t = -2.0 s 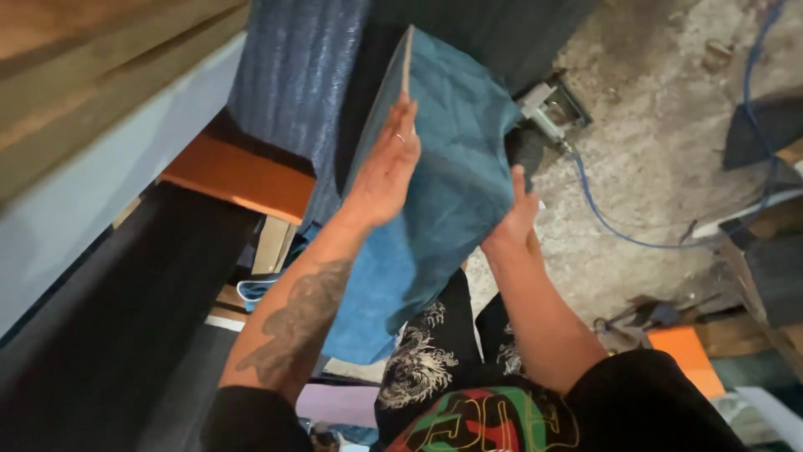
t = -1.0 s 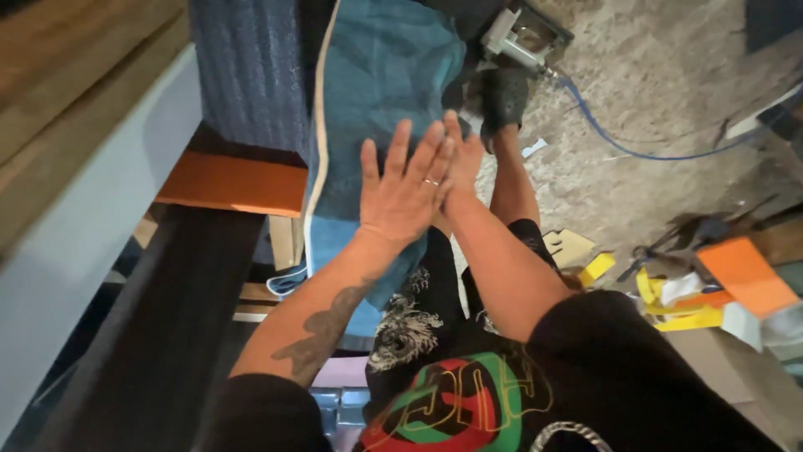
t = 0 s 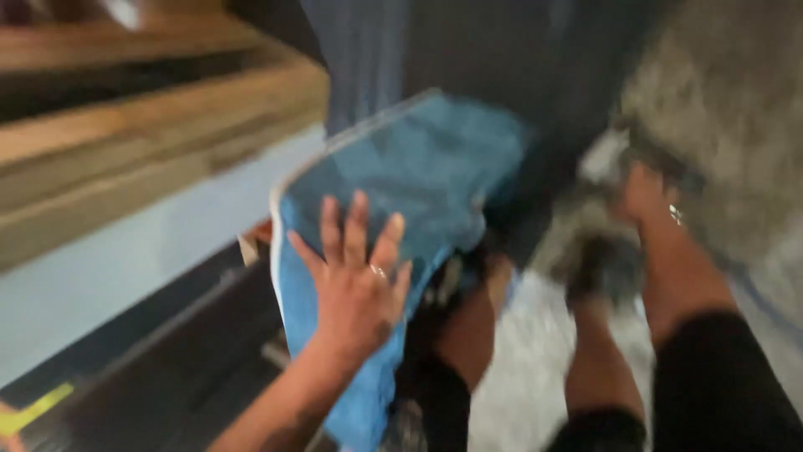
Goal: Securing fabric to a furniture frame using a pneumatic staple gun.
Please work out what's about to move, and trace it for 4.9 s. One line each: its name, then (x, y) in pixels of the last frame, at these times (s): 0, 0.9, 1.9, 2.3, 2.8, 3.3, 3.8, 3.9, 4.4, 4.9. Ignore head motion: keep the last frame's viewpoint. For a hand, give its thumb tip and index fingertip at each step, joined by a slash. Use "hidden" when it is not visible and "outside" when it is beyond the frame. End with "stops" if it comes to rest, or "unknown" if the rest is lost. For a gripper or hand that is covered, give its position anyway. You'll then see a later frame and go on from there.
wooden seat frame covered in teal fabric with white piping: (383, 226) (374, 241) (356, 230) (362, 227) (358, 236) (293, 270) (392, 281) (381, 295) (401, 285) (409, 279)
pneumatic staple gun with blue hose: (627, 161) (469, 289) (606, 182) (483, 282) (523, 230) (581, 206) stops
left hand: (407, 256)/(396, 209) (396, 267)/(385, 213) (391, 256)/(379, 210) (396, 266)/(381, 207) (396, 263)/(376, 209) (370, 247)/(342, 202) (225, 277)/(244, 248) (245, 269)/(270, 245) (322, 282)/(340, 244) (416, 332)/(408, 282)
right hand: (607, 186)/(637, 142) (478, 302)/(472, 261) (596, 213)/(614, 190) (487, 292)/(471, 257) (535, 242)/(530, 207) (540, 250)/(544, 230) (451, 309)/(444, 298) (443, 317)/(427, 298) (469, 270)/(462, 264) (486, 274)/(479, 261)

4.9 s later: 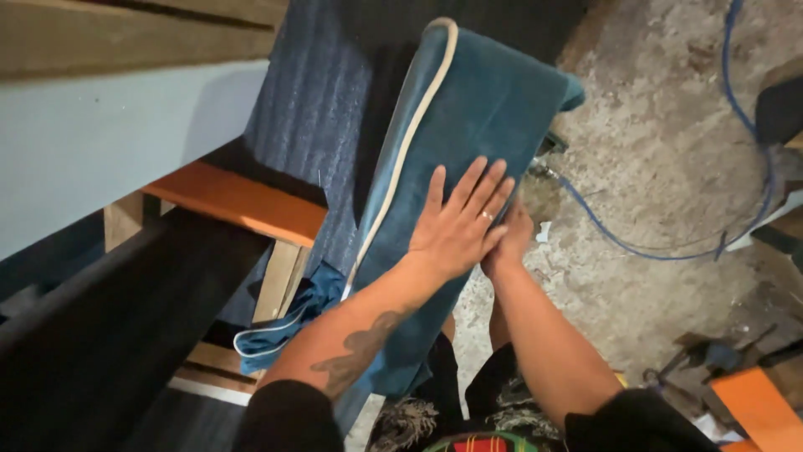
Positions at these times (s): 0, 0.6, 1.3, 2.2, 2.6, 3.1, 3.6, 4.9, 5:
wooden seat frame covered in teal fabric with white piping: (454, 201) (461, 201) (441, 223) (444, 239) (460, 209) (534, 120) (526, 132) (527, 145) (526, 150)
pneumatic staple gun with blue hose: (547, 153) (547, 153) (547, 153) (547, 153) (547, 153) (559, 132) (588, 212) (546, 160) (541, 140)
left hand: (501, 231)/(503, 178) (492, 237)/(507, 177) (384, 101)/(415, 74) (472, 102)/(451, 44) (530, 201)/(550, 152) (525, 187)/(561, 130) (515, 193)/(552, 132) (516, 193)/(556, 135) (519, 193)/(556, 138)
right hand: (512, 197)/(499, 189) (533, 161)/(516, 169) (520, 172)/(506, 170) (512, 180)/(501, 189) (504, 169)/(494, 186) (537, 154)/(547, 140) (570, 223)/(568, 184) (553, 183)/(557, 139) (544, 170)/(551, 132)

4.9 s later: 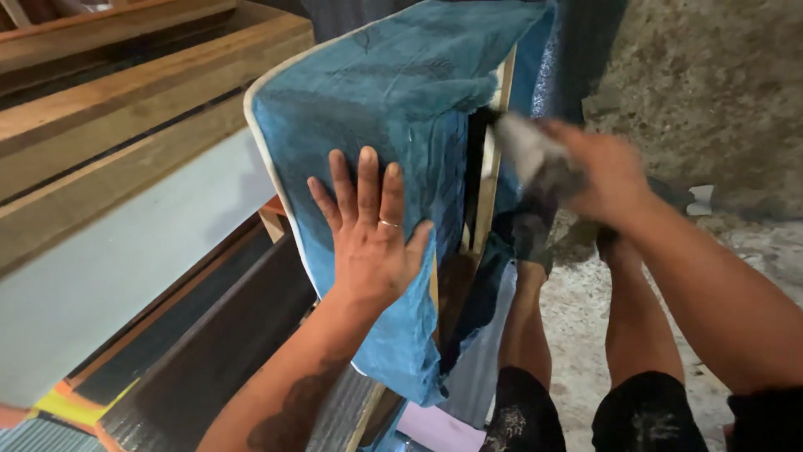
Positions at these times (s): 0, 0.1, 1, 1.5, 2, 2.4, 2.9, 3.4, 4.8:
wooden seat frame covered in teal fabric with white piping: (395, 176) (394, 182) (513, 141) (442, 270) (441, 265) (444, 245) (448, 251) (446, 272) (516, 211)
pneumatic staple gun with blue hose: (537, 157) (575, 117) (593, 222) stops
left hand: (431, 224)/(395, 165) (431, 224)/(397, 167) (539, 170)/(531, 122) (500, 239)/(496, 196) (367, 240)/(372, 196) (461, 302)/(453, 251) (429, 291)/(429, 239) (370, 223)/(361, 172) (471, 271)/(442, 229)
right hand: (548, 188)/(540, 127) (581, 159)/(578, 106) (532, 220)/(536, 216) (503, 203)/(508, 199) (528, 218)/(515, 227) (530, 206)/(523, 210) (532, 220)/(522, 222) (540, 226)/(530, 236) (581, 236)/(580, 232)

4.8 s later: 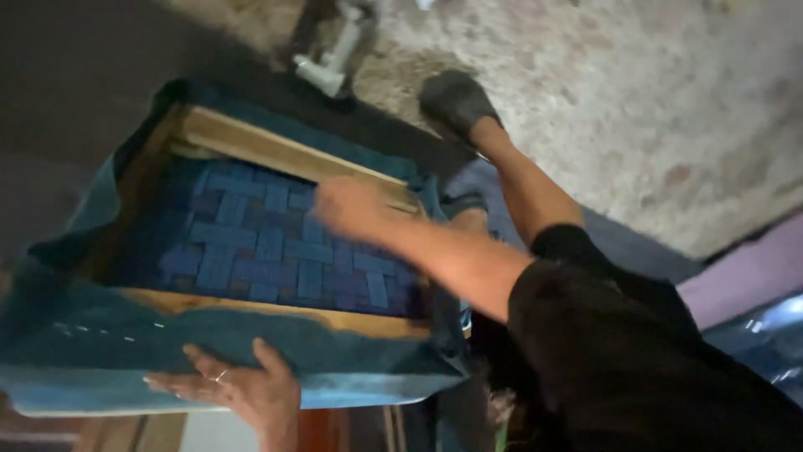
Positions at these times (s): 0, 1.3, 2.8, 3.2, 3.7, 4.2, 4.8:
wooden seat frame covered in teal fabric with white piping: (245, 270) (165, 308) (232, 315) (295, 245) (283, 261) (280, 269) (258, 296)
pneumatic staple gun with blue hose: (333, 48) (191, 263) (383, 87) stops
left hand: (260, 347)/(187, 360) (231, 320)/(127, 345) (165, 346)/(137, 333) (218, 353)/(211, 322) (282, 327)/(220, 317) (310, 311)/(258, 289) (200, 324)/(146, 337)
right hand: (317, 219)/(320, 212) (258, 253)/(211, 237) (322, 267)/(321, 255) (312, 220)/(314, 226) (334, 202)/(336, 211) (308, 206)/(311, 213) (275, 223)/(292, 228)

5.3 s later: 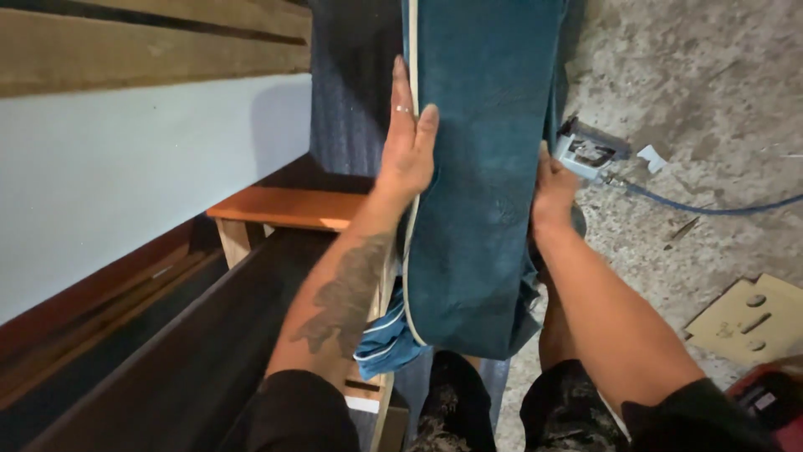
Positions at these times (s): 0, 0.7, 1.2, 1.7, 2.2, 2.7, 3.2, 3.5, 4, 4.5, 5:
wooden seat frame covered in teal fabric with white piping: (479, 157) (466, 145) (499, 80) (532, 84) (513, 98) (495, 112) (494, 125) (523, 158) (513, 191) (512, 198) (513, 191)
pneumatic staple gun with blue hose: (587, 151) (587, 151) (587, 151) (602, 127) (612, 139) (580, 111) (608, 171) stops
left hand: (402, 97)/(395, 58) (490, 117)/(441, 64) (530, 172)/(518, 114) (543, 175)/(537, 118) (531, 175)/(529, 114) (527, 181)/(510, 117) (487, 181)/(451, 163) (436, 207)/(436, 206) (393, 355)/(390, 339) (452, 213)/(445, 174) (454, 168)/(452, 121)
right hand: (547, 146)/(524, 158) (513, 145)/(504, 175) (552, 141)/(548, 140) (594, 155)/(606, 139) (590, 170)/(579, 138) (573, 148)/(575, 111) (582, 185)/(579, 178) (574, 219)/(565, 204) (583, 226)/(569, 223) (578, 189)/(553, 189) (578, 184)/(559, 189)

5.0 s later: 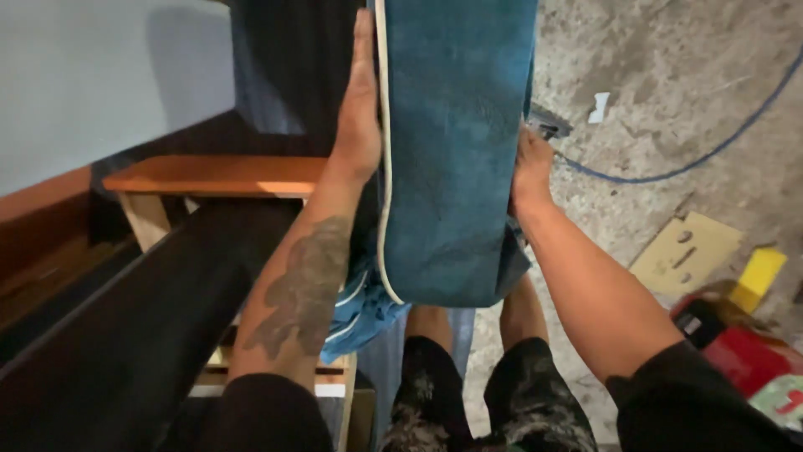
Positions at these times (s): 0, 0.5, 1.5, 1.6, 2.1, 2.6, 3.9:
wooden seat frame covered in teal fabric with white piping: (452, 138) (454, 122) (528, 22) (527, 31) (518, 45) (494, 64) (460, 156)
pneumatic staple gun with blue hose: (546, 123) (546, 123) (569, 79) (560, 93) (590, 103) (568, 135) hidden
left hand: (375, 102)/(370, 45) (481, 99)/(408, 16) (544, 140)/(549, 64) (540, 140)/(545, 64) (538, 142)/(531, 70) (532, 147)/(515, 71) (521, 167)/(522, 155)
right hand: (522, 131)/(502, 138) (513, 116)/(490, 141) (560, 119)/(567, 87) (552, 120)/(562, 99) (597, 126)/(580, 88) (583, 147)/(563, 110) (515, 199)/(506, 191)

